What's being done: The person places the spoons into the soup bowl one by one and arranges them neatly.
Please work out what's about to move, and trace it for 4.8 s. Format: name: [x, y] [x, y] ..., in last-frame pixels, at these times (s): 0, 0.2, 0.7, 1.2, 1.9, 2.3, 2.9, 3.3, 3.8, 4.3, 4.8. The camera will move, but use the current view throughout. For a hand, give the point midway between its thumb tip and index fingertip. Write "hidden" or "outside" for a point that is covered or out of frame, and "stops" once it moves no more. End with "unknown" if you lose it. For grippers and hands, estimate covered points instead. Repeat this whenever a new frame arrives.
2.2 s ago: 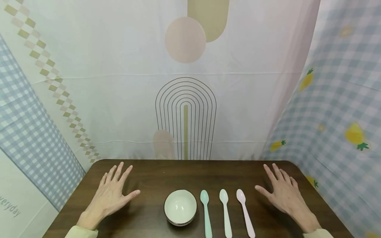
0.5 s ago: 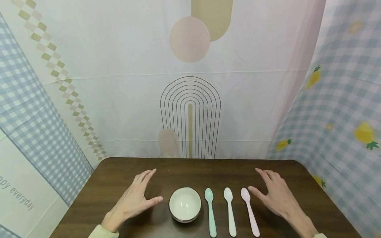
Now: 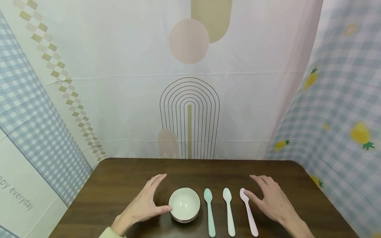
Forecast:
left hand: [172, 190] [174, 193] [180, 197] [181, 202] stops
right hand: [248, 183] [246, 185] [241, 190] [236, 194] [226, 205] [223, 210] [219, 220] [216, 225] [216, 229] [215, 228] [214, 225]

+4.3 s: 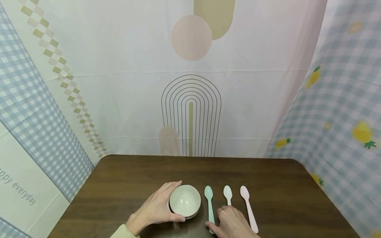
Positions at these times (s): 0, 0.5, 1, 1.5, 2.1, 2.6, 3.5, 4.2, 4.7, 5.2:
mint green plastic spoon: [210, 209] [210, 209] [210, 209] [210, 208] [210, 207] [213, 205] [214, 200] [215, 200] [215, 199] [215, 196]
right hand: [216, 225] [214, 222] [213, 223] [214, 223] [216, 219] [218, 214] [218, 205] [219, 204] [221, 203] [222, 201]

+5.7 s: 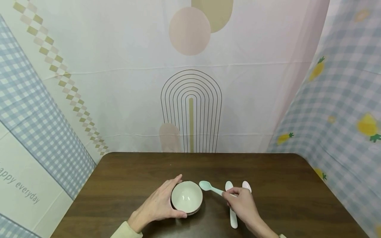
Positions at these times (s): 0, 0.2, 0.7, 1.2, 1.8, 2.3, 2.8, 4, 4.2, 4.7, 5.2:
mint green plastic spoon: [217, 191] [217, 190] [216, 188] [215, 190] [212, 194] [211, 195] [210, 197] [204, 199] [203, 199] [201, 200] [199, 200]
right hand: [224, 195] [225, 194] [225, 193] [223, 195] [221, 198] [220, 199] [218, 200] [213, 202] [212, 202] [210, 203] [207, 203]

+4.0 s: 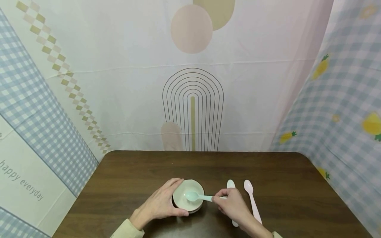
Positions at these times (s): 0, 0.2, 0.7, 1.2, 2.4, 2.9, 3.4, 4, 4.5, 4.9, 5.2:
mint green plastic spoon: [206, 198] [205, 198] [202, 199] [201, 199] stops
right hand: [214, 201] [213, 201] [211, 201] [208, 202] [205, 199] [206, 197] [211, 193] [222, 193] [226, 200] [229, 204] [232, 206]

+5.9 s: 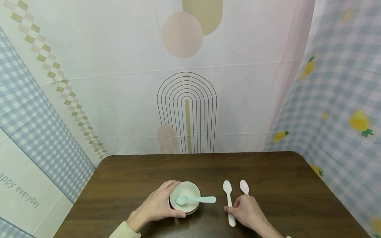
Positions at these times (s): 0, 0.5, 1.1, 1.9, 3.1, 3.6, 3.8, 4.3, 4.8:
white plastic spoon: [230, 203] [230, 203] [230, 202] [230, 201] [228, 196] [230, 195] [229, 193] [228, 190] [228, 187]
right hand: [231, 211] [231, 212] [232, 212] [235, 210] [232, 202] [231, 200] [230, 199] [229, 195] [230, 191]

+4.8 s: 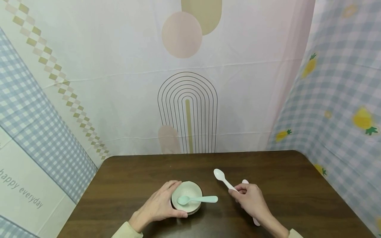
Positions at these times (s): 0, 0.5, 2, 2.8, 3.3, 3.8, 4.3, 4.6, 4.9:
white plastic spoon: [230, 186] [229, 184] [221, 185] [216, 187] [215, 189] [213, 190] [211, 190] stops
right hand: [231, 191] [231, 190] [226, 189] [222, 191] [220, 192] [219, 193] [217, 193] stops

